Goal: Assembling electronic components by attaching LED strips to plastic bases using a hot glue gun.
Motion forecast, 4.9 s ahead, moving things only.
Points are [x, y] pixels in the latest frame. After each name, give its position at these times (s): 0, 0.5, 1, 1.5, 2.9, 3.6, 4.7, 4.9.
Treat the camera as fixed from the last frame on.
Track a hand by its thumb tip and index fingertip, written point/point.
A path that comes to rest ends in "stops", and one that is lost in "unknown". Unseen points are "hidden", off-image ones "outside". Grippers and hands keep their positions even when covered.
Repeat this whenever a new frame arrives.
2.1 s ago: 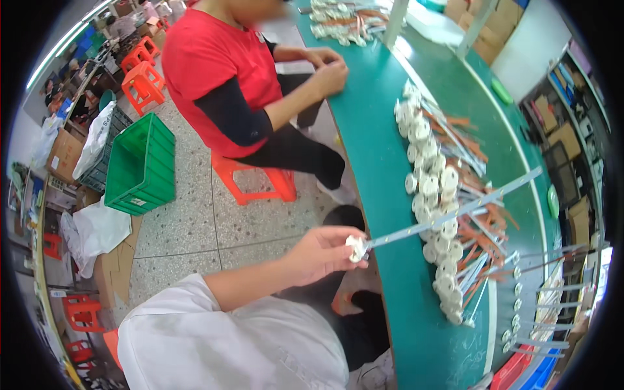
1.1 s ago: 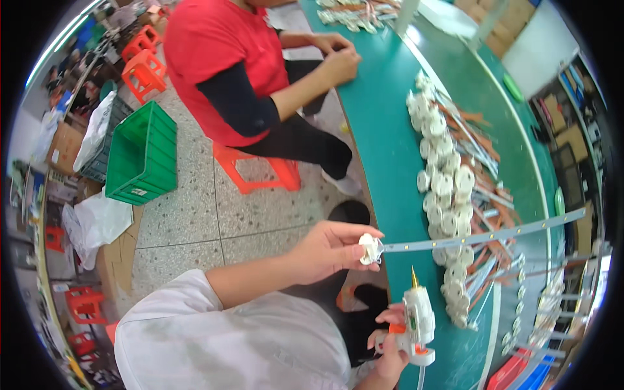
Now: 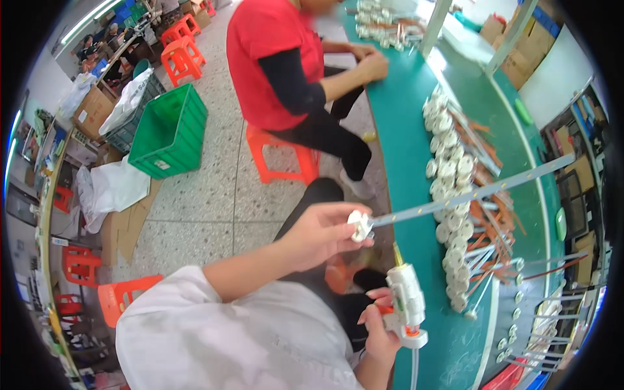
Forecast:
LED strip with white round base: [463, 198] [449, 244] [434, 241] [441, 232] [443, 239] [443, 242] [450, 241] [450, 237]
white hot glue gun: [406, 300] [389, 296] [386, 298] [380, 300] [379, 299] [380, 301] stops
left hand: [350, 226]/[367, 212] [354, 221]/[371, 207] [355, 234]/[372, 213] [356, 255]/[368, 218] [358, 252]/[372, 217] [359, 242]/[374, 212] [360, 250]/[380, 216] [362, 246]/[381, 212]
right hand: [367, 309]/[381, 298] [361, 309]/[371, 287] [355, 307]/[378, 286] [357, 301]/[364, 289] [360, 298]/[365, 289] [362, 300]/[365, 292] [367, 302]/[371, 294] [368, 303]/[371, 295]

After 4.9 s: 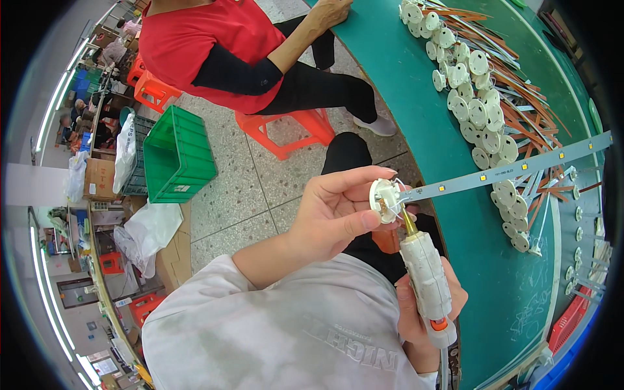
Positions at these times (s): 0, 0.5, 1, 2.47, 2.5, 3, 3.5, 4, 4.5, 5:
LED strip with white round base: [492, 175] [495, 185] [497, 181] [492, 202] [492, 203] [496, 210] [498, 194] [500, 194] [501, 188] [443, 97]
white hot glue gun: [426, 279] [426, 278] [422, 281] [425, 286] [425, 286] [424, 286] [423, 285] [426, 283] [424, 286] [473, 286]
left hand: [373, 220]/[389, 164] [368, 222]/[387, 166] [369, 225]/[390, 170] [359, 196]/[400, 188] [359, 196]/[400, 188] [357, 200]/[402, 194] [354, 194]/[399, 192] [352, 194]/[402, 194] [343, 190]/[399, 195] [325, 148]/[377, 141]
right hand: [405, 282]/[407, 271] [403, 283]/[407, 274] [400, 285]/[404, 275] [400, 291]/[408, 278] [400, 292]/[408, 278] [399, 293]/[408, 281] [400, 292]/[406, 278] [401, 292]/[409, 277] [397, 297]/[406, 278] [452, 289]/[461, 277]

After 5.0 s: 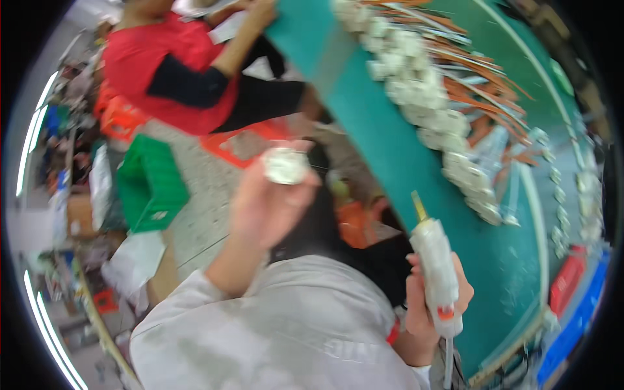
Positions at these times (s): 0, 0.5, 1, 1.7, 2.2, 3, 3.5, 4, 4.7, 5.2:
LED strip with white round base: [320, 93] [582, 259] [571, 302] [591, 218] [591, 229] hidden hidden hidden hidden hidden
white hot glue gun: [436, 268] [508, 281] stops
LED strip with white round base: hidden hidden hidden hidden hidden [484, 85] [485, 147] [465, 177] [491, 201] [479, 198]
left hand: [252, 161]/[305, 144] [441, 233]/[457, 213] [478, 263]/[504, 229] [423, 222]/[436, 208] [406, 211]/[415, 197] [389, 147]/[391, 129] [393, 185]/[402, 134] [378, 205]/[400, 170] [389, 230]/[413, 209] [380, 215]/[404, 211]
right hand: [413, 274]/[421, 260] [492, 298]/[513, 297] [524, 260]/[525, 258] [553, 211]/[552, 218] [542, 188]/[541, 192] [470, 88]/[468, 77] [454, 164]/[453, 149] [503, 297]/[523, 299] [413, 240]/[420, 233] [399, 235]/[410, 231]

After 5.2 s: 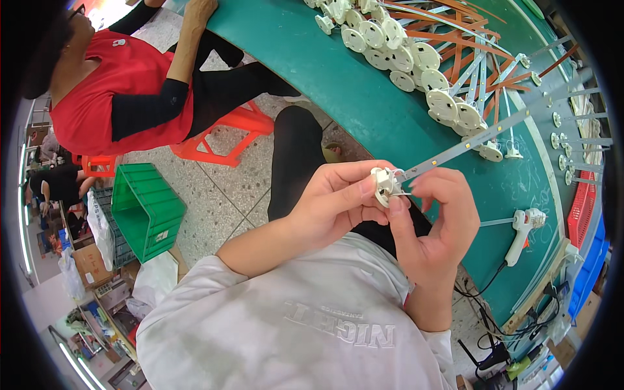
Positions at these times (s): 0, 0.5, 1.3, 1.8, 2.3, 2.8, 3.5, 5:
LED strip with white round base: [483, 136] [494, 142] [480, 121] [481, 122] [480, 118] [478, 113] [483, 104] [520, 170]
left hand: [369, 178]/[397, 167] [381, 169]/[405, 157] [404, 143]/[397, 130] [404, 144]/[396, 132] [403, 144]/[396, 133] [400, 142]/[398, 130] [401, 119]/[415, 106] [416, 220]/[434, 180]
right hand: [398, 197]/[409, 191] [418, 162]/[423, 147] [418, 120]/[423, 123] [427, 123]/[428, 130] [425, 121]/[427, 127] [419, 121]/[420, 125] [416, 120]/[421, 121] [525, 238]/[534, 232]

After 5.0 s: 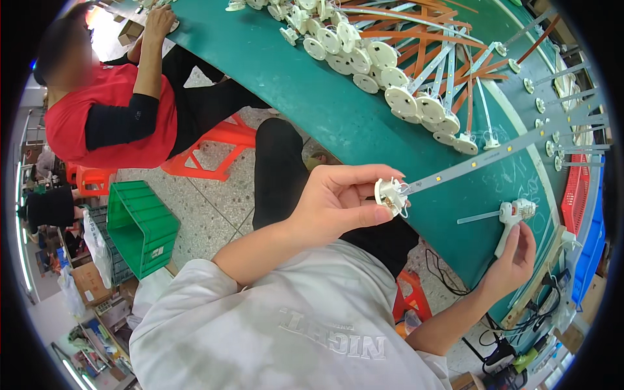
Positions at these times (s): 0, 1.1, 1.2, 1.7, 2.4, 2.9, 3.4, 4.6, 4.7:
white hot glue gun: [514, 214] [515, 215] [514, 213] [536, 259] [487, 249] [477, 243] [493, 200] [467, 260] [446, 262]
LED strip with white round base: [492, 156] [458, 118] [475, 118] [478, 120] [383, 55] [413, 73] [464, 161] [442, 133] [448, 147]
left hand: [383, 218]/[399, 176] [374, 192]/[383, 156] [367, 193]/[377, 159] [363, 204]/[372, 161] [346, 179]/[332, 115] [346, 194]/[344, 133] [380, 246]/[388, 183] [336, 199]/[346, 154] [339, 200]/[349, 156]
right hand: [514, 228]/[523, 220] [503, 241]/[524, 227] [503, 244]/[521, 228] [503, 272]/[518, 234] [433, 295]/[435, 277] [419, 257]/[430, 243] [410, 197]/[450, 178] [435, 283]/[438, 267] [420, 283]/[418, 264]

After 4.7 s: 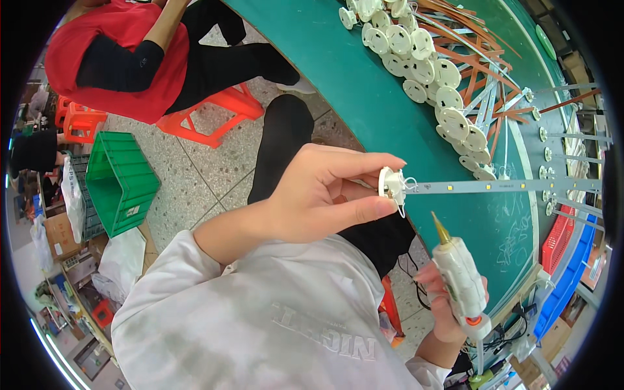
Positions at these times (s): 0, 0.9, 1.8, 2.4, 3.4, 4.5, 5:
white hot glue gun: [460, 281] [448, 273] [451, 272] [446, 277] [445, 283] [435, 295] [428, 301]
LED strip with white round base: [497, 186] [493, 219] [485, 220] [481, 224] [476, 213] [476, 239] [470, 243]
left hand: [384, 207]/[402, 165] [381, 225]/[407, 178] [387, 223]/[408, 181] [384, 226]/[407, 184] [385, 228]/[409, 186] [372, 204]/[409, 215] [359, 210]/[401, 223]
right hand: [429, 295]/[430, 277] [417, 293]/[417, 279] [415, 293]/[437, 254] [412, 297]/[435, 263] [407, 304]/[435, 275] [410, 305]/[414, 285] [403, 311]/[405, 297]

